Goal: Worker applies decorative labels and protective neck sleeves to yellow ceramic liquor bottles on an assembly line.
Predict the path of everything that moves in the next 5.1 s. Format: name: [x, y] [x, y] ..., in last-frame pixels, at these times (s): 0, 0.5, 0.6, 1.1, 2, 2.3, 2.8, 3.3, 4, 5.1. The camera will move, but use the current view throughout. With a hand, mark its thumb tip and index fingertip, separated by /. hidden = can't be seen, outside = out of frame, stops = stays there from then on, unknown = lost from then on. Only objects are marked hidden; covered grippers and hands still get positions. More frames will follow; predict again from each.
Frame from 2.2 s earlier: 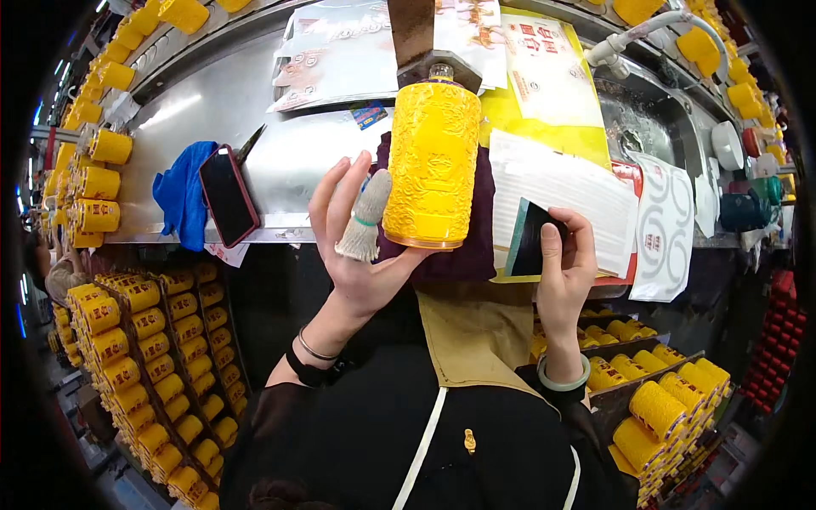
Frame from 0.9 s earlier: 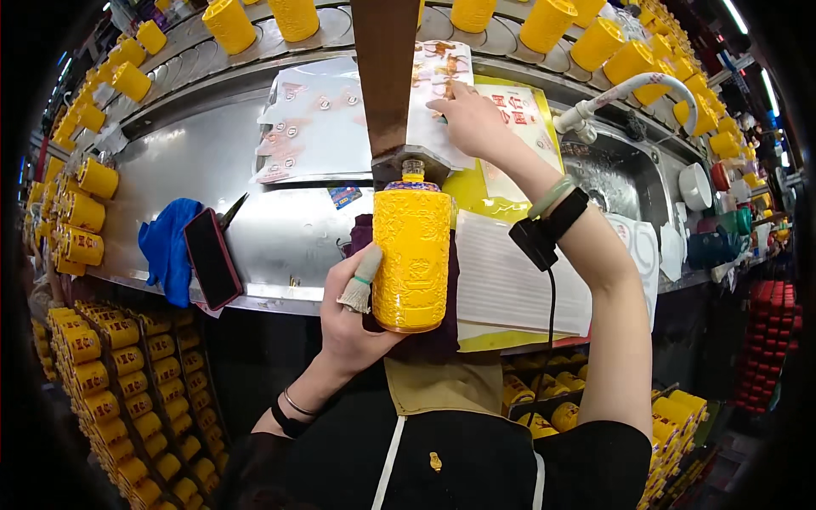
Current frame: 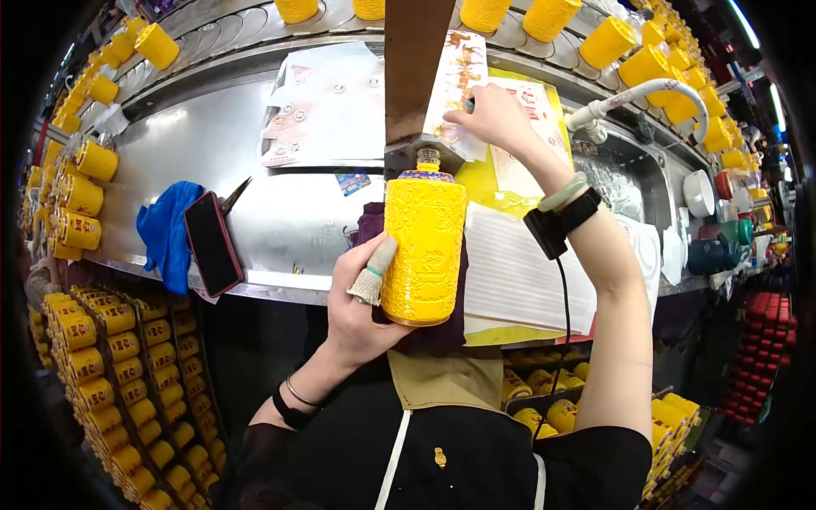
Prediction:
black squeegee with teal edge: [468, 105] [488, 140] [493, 150] [532, 237] [492, 256] [482, 268] [482, 270] [483, 265] [487, 264] [433, 181]
brown horse decal: [451, 129] [466, 135] [468, 135] [445, 203] [435, 237] [431, 237] [433, 239] stops
left hand: [424, 308]/[393, 242] [417, 305]/[389, 243] [416, 303]/[389, 242] [429, 329]/[376, 228] [413, 229]/[390, 187] [419, 254]/[387, 195] [411, 254]/[384, 199] unknown
right hand: [446, 125]/[474, 109] [474, 134]/[492, 141] [480, 134]/[497, 140] [475, 213]/[482, 223] [453, 233]/[464, 226] [450, 237]/[465, 226] [458, 234]/[466, 227] [453, 239]/[469, 226] [452, 244]/[470, 226] [460, 191]/[423, 156]

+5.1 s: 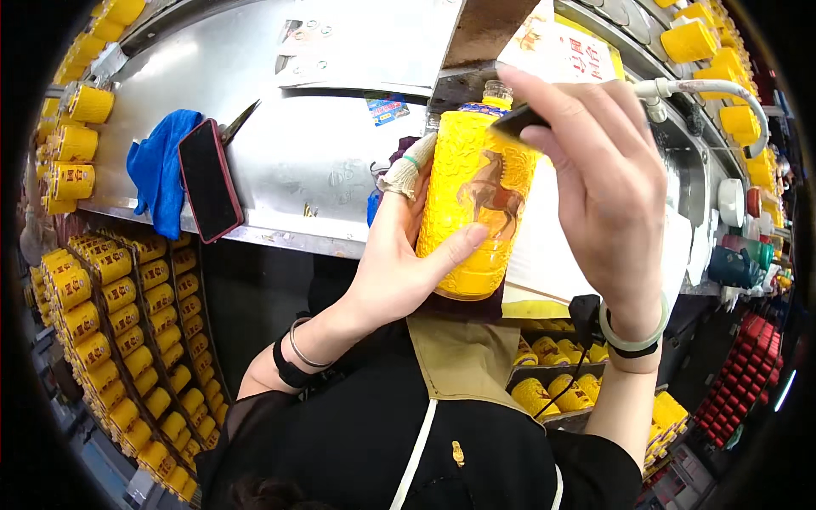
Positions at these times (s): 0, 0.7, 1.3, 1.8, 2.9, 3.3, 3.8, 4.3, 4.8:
black squeegee with teal edge: [518, 122] [554, 246] [548, 204] [533, 229] [482, 234] [456, 236] [539, 150] [515, 191] [441, 327]
brown horse decal: [492, 195] [455, 188] [463, 186] [455, 183] [503, 188] [474, 170] [459, 183] [477, 188] [477, 187]
left hand: [484, 229]/[442, 141] [476, 291]/[436, 171] [466, 281]/[444, 169] [457, 269]/[496, 213] [465, 267]/[417, 180] [452, 269]/[411, 180] [437, 262]/[413, 178] [443, 263]/[420, 185] [445, 267]/[407, 177]
right hand: [546, 142]/[514, 87] [556, 188]/[552, 155] [501, 186]/[533, 143] [563, 180]/[535, 146] [490, 261]/[465, 233] [494, 237]/[476, 206] [527, 188]/[528, 164] [527, 239]/[515, 226] [471, 317]/[453, 317]

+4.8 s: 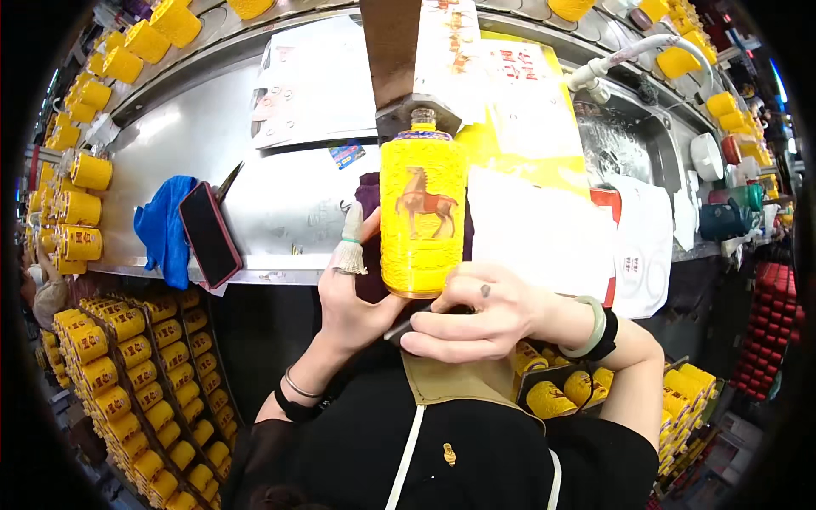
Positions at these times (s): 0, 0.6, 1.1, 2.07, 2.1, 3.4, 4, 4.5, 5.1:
black squeegee with teal edge: [408, 326] [541, 220] [596, 142] [624, 168] [621, 165] hidden hidden [614, 142] [474, 270]
brown horse decal: [426, 204] [403, 202] [397, 200] [405, 193] [401, 193] [389, 205] [393, 206] [409, 197] [415, 195]
left hand: [414, 280]/[363, 207] [428, 284]/[428, 213] [418, 273]/[376, 197] [423, 272]/[378, 200] [421, 273]/[378, 201] [422, 272]/[374, 200] [424, 271]/[378, 199] [432, 270]/[385, 195] [412, 263]/[376, 193]
right hand: [437, 315]/[414, 314] [507, 219]/[537, 206] [587, 146]/[590, 138] [614, 169]/[611, 151] [616, 170]/[612, 152] [601, 156]/[594, 151] [614, 167]/[619, 172] [599, 143]/[600, 140] [434, 257]/[446, 237]

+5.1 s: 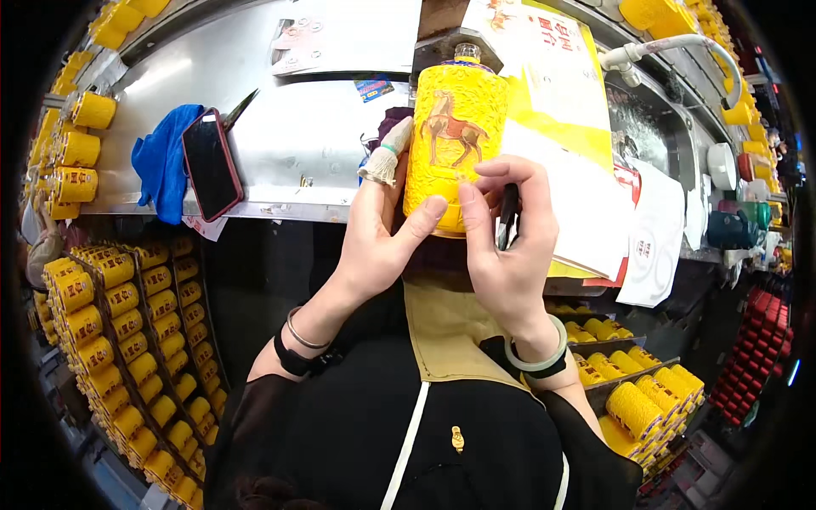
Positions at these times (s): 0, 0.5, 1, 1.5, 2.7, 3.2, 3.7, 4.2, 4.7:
black squeegee with teal edge: [509, 214] [510, 224] [521, 229] [511, 221] [522, 220] [520, 220] [518, 219] [516, 219] [505, 224]
left hand: [442, 199]/[409, 124] [432, 186]/[412, 125] [427, 175]/[411, 122] [452, 190]/[414, 124] [437, 191]/[408, 127] [440, 196]/[408, 127] [443, 197]/[408, 126] unknown
right hand: [467, 196]/[483, 174] [470, 196]/[491, 178] [484, 197]/[506, 180] [477, 196]/[498, 180] [484, 197]/[496, 187] [476, 202]/[497, 187] [468, 205]/[495, 189] [468, 203]/[495, 188] [517, 207]/[521, 178]

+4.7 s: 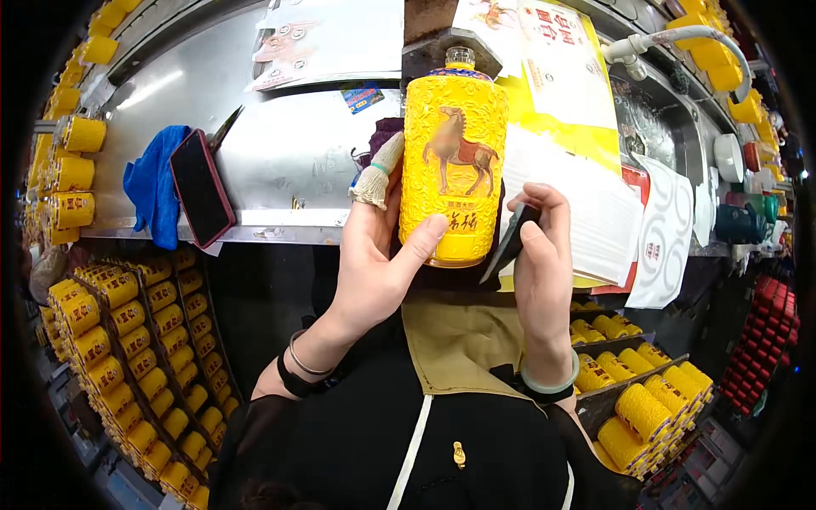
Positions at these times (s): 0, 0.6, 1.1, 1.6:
black squeegee with teal edge: [509, 242] [508, 249] [475, 255] [521, 261]
left hand: [442, 220]/[403, 142] [444, 217]/[398, 137] [359, 227]/[385, 160] [464, 312]/[420, 191]
right hand: [521, 225]/[524, 191] [513, 232]/[522, 215] [474, 239]/[484, 218] [528, 241]/[538, 228]

